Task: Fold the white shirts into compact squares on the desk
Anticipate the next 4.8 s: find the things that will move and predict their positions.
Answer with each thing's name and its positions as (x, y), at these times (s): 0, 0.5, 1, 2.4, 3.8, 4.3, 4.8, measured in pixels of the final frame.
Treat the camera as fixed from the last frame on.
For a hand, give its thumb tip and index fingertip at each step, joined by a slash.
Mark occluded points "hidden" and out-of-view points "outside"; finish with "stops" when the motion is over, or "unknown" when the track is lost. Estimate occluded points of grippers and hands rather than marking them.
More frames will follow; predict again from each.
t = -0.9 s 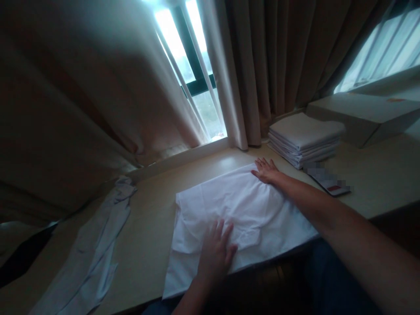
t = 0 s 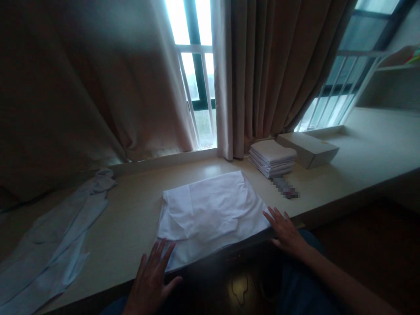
white shirt: (210, 213) (209, 215) (211, 224) (205, 197) (207, 198) (208, 224) (207, 226)
left hand: (176, 270)/(175, 244) (159, 276)/(176, 241) (145, 288)/(170, 257) (171, 200)/(169, 202) (169, 197)/(163, 199) (159, 230)/(151, 227) (203, 228)/(201, 214)
right hand: (274, 239)/(265, 215) (271, 230)/(251, 211) (273, 235)/(256, 221) (240, 183)/(241, 182) (243, 178)/(243, 178) (256, 202)/(257, 202) (223, 218)/(221, 205)

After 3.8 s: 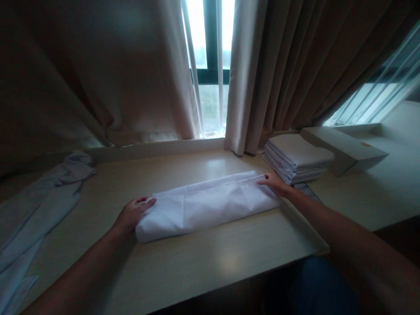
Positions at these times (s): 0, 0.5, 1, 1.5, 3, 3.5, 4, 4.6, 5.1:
white shirt: (210, 205) (210, 249) (209, 253) (206, 252) (207, 242) (207, 240) (208, 239) (208, 243) (205, 249)
left hand: (158, 201)/(151, 200) (139, 255)/(129, 245) (203, 255)/(201, 231) (200, 250)/(204, 249) (199, 221)/(202, 218) (199, 222)/(200, 222) (200, 222)/(201, 216) (193, 228)/(198, 228) (192, 228)/(198, 226)
right hand: (259, 183)/(259, 182) (277, 220)/(277, 218) (232, 244)/(229, 221) (233, 236)/(229, 239) (232, 218)/(232, 216) (231, 215)/(230, 211) (229, 211)/(230, 208) (244, 219)/(243, 217) (241, 211)/(244, 210)

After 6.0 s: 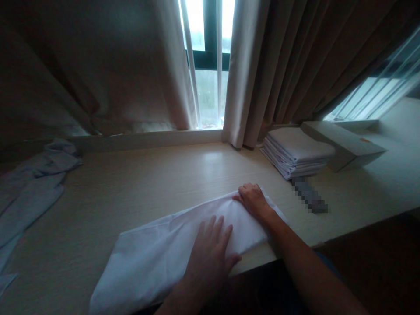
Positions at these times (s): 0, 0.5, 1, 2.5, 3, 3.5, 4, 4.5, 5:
white shirt: (194, 247) (193, 241) (199, 239) (191, 251) (190, 249) (190, 249) (190, 249) (190, 249) (198, 242)
left hand: (233, 252)/(231, 226) (235, 262)/(235, 233) (231, 251)/(237, 228) (247, 265)/(254, 240) (246, 265)/(253, 238) (249, 272)/(253, 238) (225, 270)/(222, 235) (214, 260)/(210, 232) (131, 236)/(129, 242)
right hand: (234, 197)/(241, 195) (244, 197)/(249, 196) (272, 184)/(270, 179) (277, 217)/(278, 210) (256, 229)/(262, 209) (240, 210)/(245, 194) (244, 210)/(248, 194) (217, 225)/(218, 208) (218, 225)/(219, 208)

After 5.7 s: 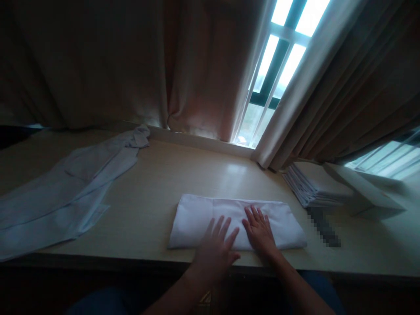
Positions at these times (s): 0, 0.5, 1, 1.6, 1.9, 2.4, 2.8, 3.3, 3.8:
left hand: (238, 254)/(237, 228) (240, 256)/(240, 229) (230, 248)/(231, 224) outside/(260, 311) unknown

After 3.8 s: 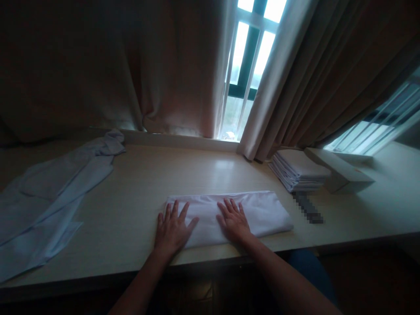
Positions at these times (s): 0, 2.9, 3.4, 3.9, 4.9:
left hand: (195, 218)/(187, 203) (174, 201)/(172, 204) (215, 220)/(215, 208) (237, 236)/(239, 215) (182, 201)/(179, 200)
right hand: (219, 216)/(220, 204) (271, 195)/(270, 197) (278, 192)/(281, 191) (263, 204)/(264, 194) (270, 196)/(272, 194)

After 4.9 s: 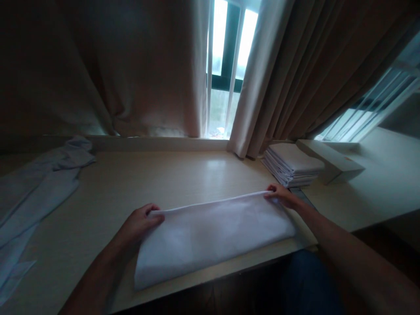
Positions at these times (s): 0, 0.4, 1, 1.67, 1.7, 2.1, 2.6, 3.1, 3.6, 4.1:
white shirt: (217, 233) (217, 231) (216, 226) (220, 227) (220, 227) (220, 227) (224, 220) (223, 222) (219, 223) (223, 224)
left hand: (165, 217)/(162, 215) (163, 213)/(160, 212) (162, 209)/(157, 209) (239, 240)/(240, 222) (239, 240)/(240, 222) (249, 230)/(245, 215) (257, 218)/(255, 202) (259, 223)/(257, 207) (259, 223)/(256, 207) (259, 222)/(250, 204)
right hand: (266, 197)/(267, 194) (267, 193)/(268, 190) (267, 189)/(269, 186) (261, 221)/(258, 205) (263, 218)/(261, 203) (266, 214)/(266, 199) (276, 193)/(276, 191) (273, 193)/(274, 195) (269, 194)/(271, 190) (265, 199)/(266, 190)

